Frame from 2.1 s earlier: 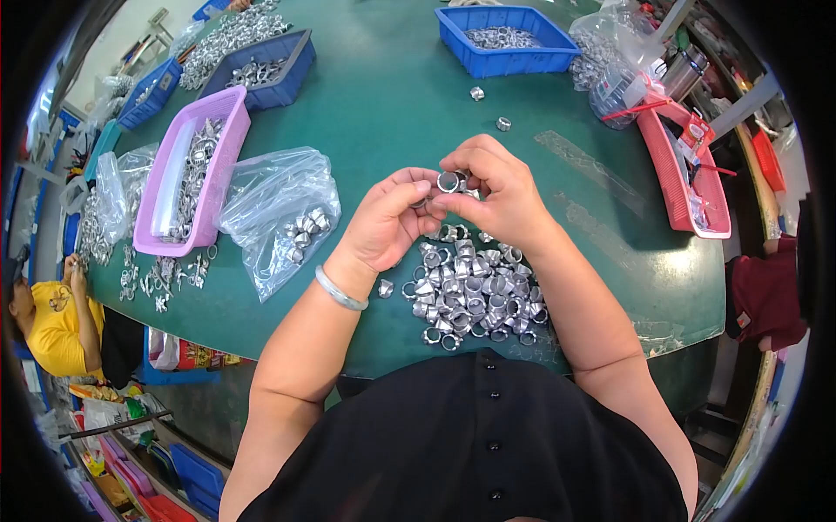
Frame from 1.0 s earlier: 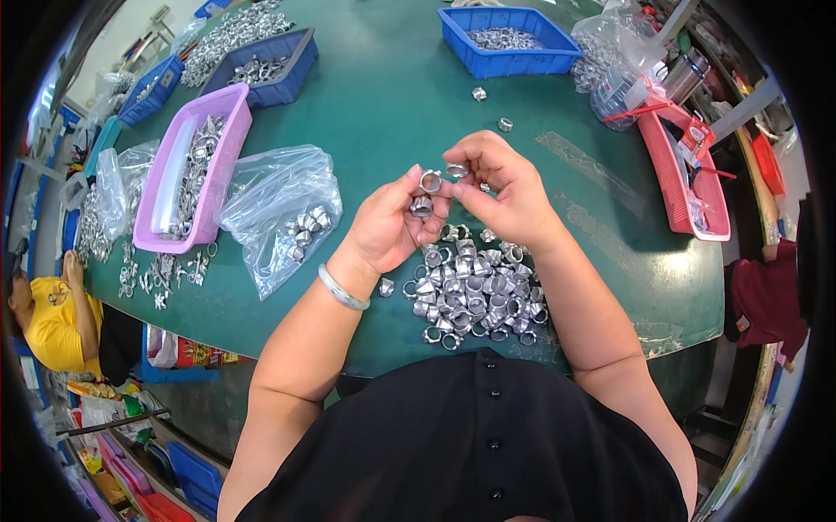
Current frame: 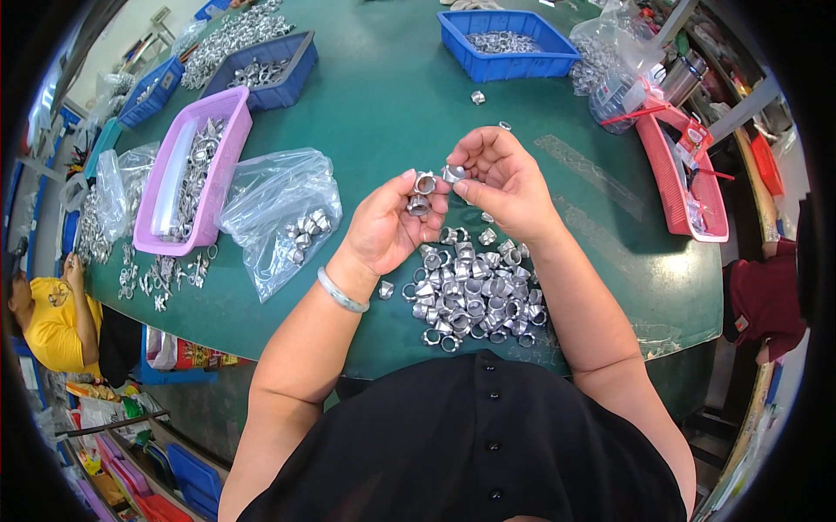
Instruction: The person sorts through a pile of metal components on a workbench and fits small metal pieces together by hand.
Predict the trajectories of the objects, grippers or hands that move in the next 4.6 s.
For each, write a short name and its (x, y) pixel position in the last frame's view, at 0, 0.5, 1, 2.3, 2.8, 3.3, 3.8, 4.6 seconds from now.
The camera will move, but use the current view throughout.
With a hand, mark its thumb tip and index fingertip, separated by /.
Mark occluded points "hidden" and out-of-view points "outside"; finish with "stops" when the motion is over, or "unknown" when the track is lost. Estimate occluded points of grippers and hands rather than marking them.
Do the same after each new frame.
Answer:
silver metal ring: (425, 184) (434, 201) (436, 201) (423, 183) (422, 183) (414, 179) (423, 188) (423, 190)
left hand: (405, 169)/(444, 186) (422, 177)/(448, 179) (429, 181)/(446, 184) (418, 187)/(437, 159) (413, 171)/(434, 159) (390, 159)/(431, 173) (405, 168)/(426, 171) (421, 189)/(438, 164)
right hand: (460, 182)/(461, 145) (453, 193)/(457, 131) (452, 194)/(457, 130) (461, 187)/(457, 134) (472, 182)/(463, 131) (483, 164)/(468, 130) (469, 184)/(462, 131) (458, 192)/(449, 138)

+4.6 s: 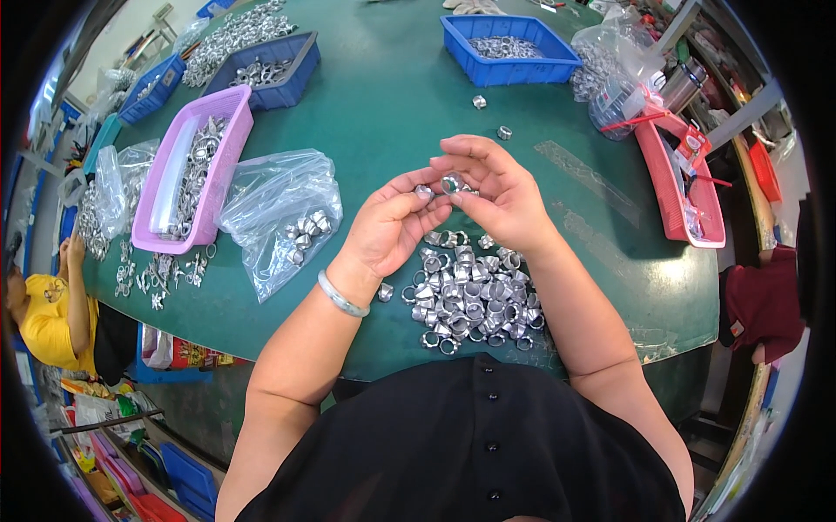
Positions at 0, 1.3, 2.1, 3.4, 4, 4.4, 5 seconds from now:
silver metal ring: (423, 193) (426, 212) (424, 216) hidden hidden hidden hidden
silver metal ring: (452, 184) (436, 190) (436, 191) hidden hidden hidden hidden
left hand: (421, 193)/(439, 168) (421, 183)/(438, 185) (425, 183)/(443, 191) (432, 222)/(439, 216) (434, 218)/(434, 207) (436, 218)/(435, 203) (445, 208)/(444, 181)
right hand: (458, 196)/(451, 142) (450, 198)/(441, 177) (444, 203)/(442, 183) (481, 209)/(454, 184) (488, 193)/(473, 180) (490, 192)/(479, 188) (464, 211)/(459, 201)

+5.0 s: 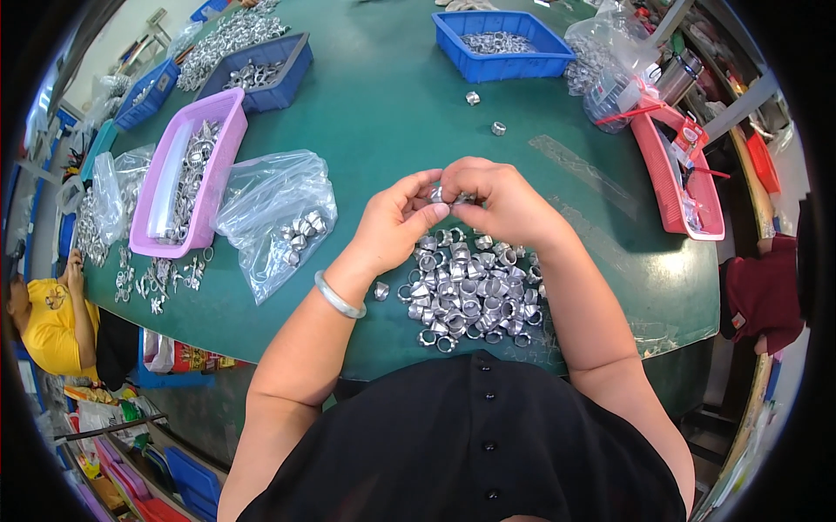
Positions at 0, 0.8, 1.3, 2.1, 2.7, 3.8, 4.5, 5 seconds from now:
silver metal ring: (438, 194) (427, 183) (416, 181) (409, 178) hidden (407, 207) (406, 216) (408, 226)
handful of silver metal rings: (464, 198) (476, 159) (469, 167) (463, 176) (449, 189) (450, 187) (450, 191) (448, 200)
left hand: (440, 206)/(439, 179) (425, 188)/(433, 161) (418, 185)/(429, 160) (390, 167)/(434, 165) (434, 192)/(435, 178) (395, 166)/(427, 174) (399, 166)/(423, 187) (411, 169)/(425, 200)
right hand: (460, 208)/(454, 198) (492, 143)/(478, 132) (484, 149)/(472, 139) (474, 157)/(467, 149) (452, 172)/(443, 169) (458, 184)/(446, 163) (453, 186)/(442, 166) (441, 187)/(434, 181)

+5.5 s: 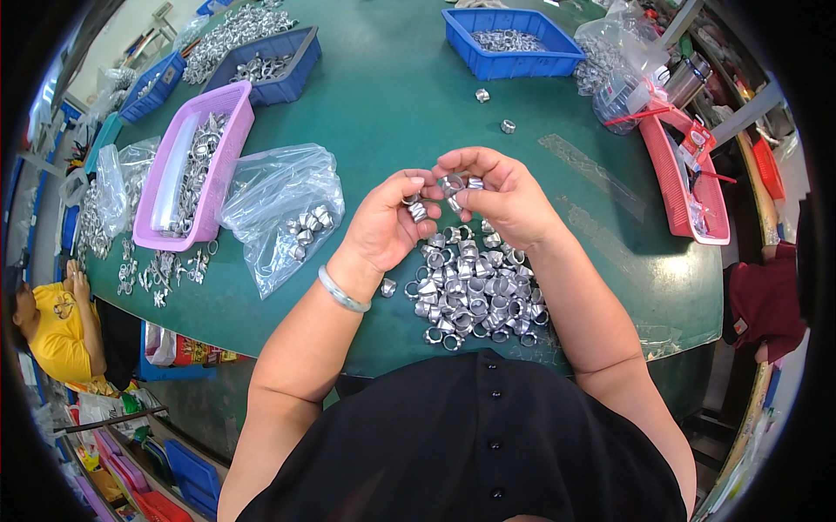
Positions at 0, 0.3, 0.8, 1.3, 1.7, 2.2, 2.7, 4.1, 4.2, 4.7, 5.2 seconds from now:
silver metal ring: (417, 211) (417, 210) (416, 209) (408, 208) (410, 207) (422, 217) (423, 221) hidden hidden (419, 214) (425, 227)
handful of silver metal rings: (460, 188) (461, 190) (469, 188) (471, 183) (471, 181) (469, 180) (482, 171) (484, 169) (483, 170) (462, 172) (449, 187)
left hand: (413, 172)/(431, 175) (445, 189)/(444, 182) (426, 174)/(438, 170) (404, 164)/(423, 174) (405, 164)/(424, 173) (417, 177)/(438, 176) (422, 171)/(448, 176) (448, 196)/(445, 173) (448, 196)/(442, 173) (395, 166)/(423, 168) (430, 181)/(449, 191)
right hand: (459, 192)/(444, 164) (457, 199)/(439, 162) (462, 192)/(447, 146) (469, 183)/(452, 145) (470, 180)/(454, 145) (473, 178)/(457, 145) (472, 179)/(455, 146) (472, 181)/(458, 144) (469, 181)/(458, 144) (459, 186)/(453, 155) (452, 198)/(445, 146)

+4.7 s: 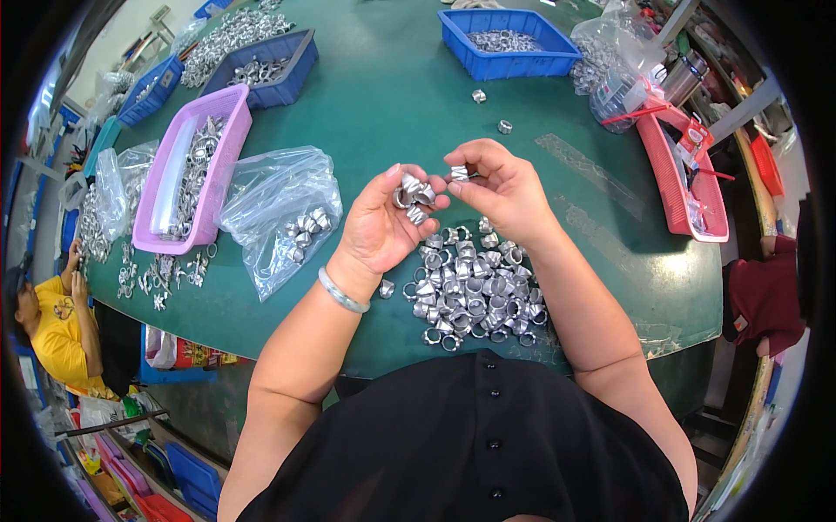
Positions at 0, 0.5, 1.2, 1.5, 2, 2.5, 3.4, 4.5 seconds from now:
silver metal ring: (478, 95) (478, 95) (478, 95) (478, 95) (478, 95) (478, 95) (478, 106) (445, 182)
silver metal ring: (417, 215) (423, 228) (430, 235) (428, 231) hidden hidden hidden hidden
handful of silver metal rings: (458, 174) (446, 188) (446, 188) (443, 188) (438, 180) (426, 186) hidden hidden
left hand: (392, 168)/(419, 170) (427, 182)/(446, 193) (424, 181)/(456, 193) (422, 182)/(453, 192) (433, 191)/(437, 173) (434, 194)/(435, 174) (455, 224)/(456, 199) (423, 181)/(435, 172)
right hand: (456, 187)/(450, 156) (449, 199)/(441, 147) (450, 200)/(445, 145) (450, 202)/(440, 148) (450, 194)/(448, 137) (460, 185)/(456, 136) (478, 112)/(477, 99) (457, 183)/(441, 172)

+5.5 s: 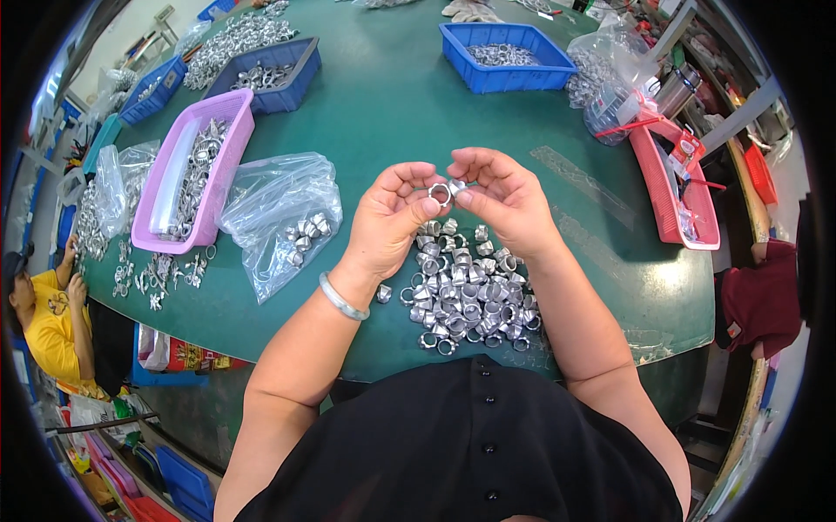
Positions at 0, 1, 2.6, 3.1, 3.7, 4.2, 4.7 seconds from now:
pile of silver metal rings: (470, 295) (470, 295) (470, 295) (470, 295) (465, 308) (449, 281) (448, 287)
clear plastic bag: (278, 218) (278, 218) (278, 218) (278, 218) (278, 218) (278, 198) (290, 200)
small cluster of silver rings: (307, 234) (307, 234) (307, 234) (307, 234) (307, 234) (320, 218) (338, 228)
silver metal ring: (440, 194) (426, 225) (405, 212) (422, 218) hidden hidden hidden
silver metal ring: (457, 187) (443, 197) (442, 199) (447, 204) hidden hidden hidden
left hand: (436, 199)/(430, 168) (422, 184)/(449, 202) (449, 212)/(438, 193) (453, 219)/(446, 200) (450, 274)/(457, 243) (331, 228)/(325, 197) (341, 226)/(339, 217)
right hand: (462, 195)/(455, 156) (451, 207)/(454, 147) (458, 197)/(449, 190) (472, 190)/(462, 180) (484, 326)/(473, 275) (464, 254)/(460, 217) (465, 262)/(468, 221)

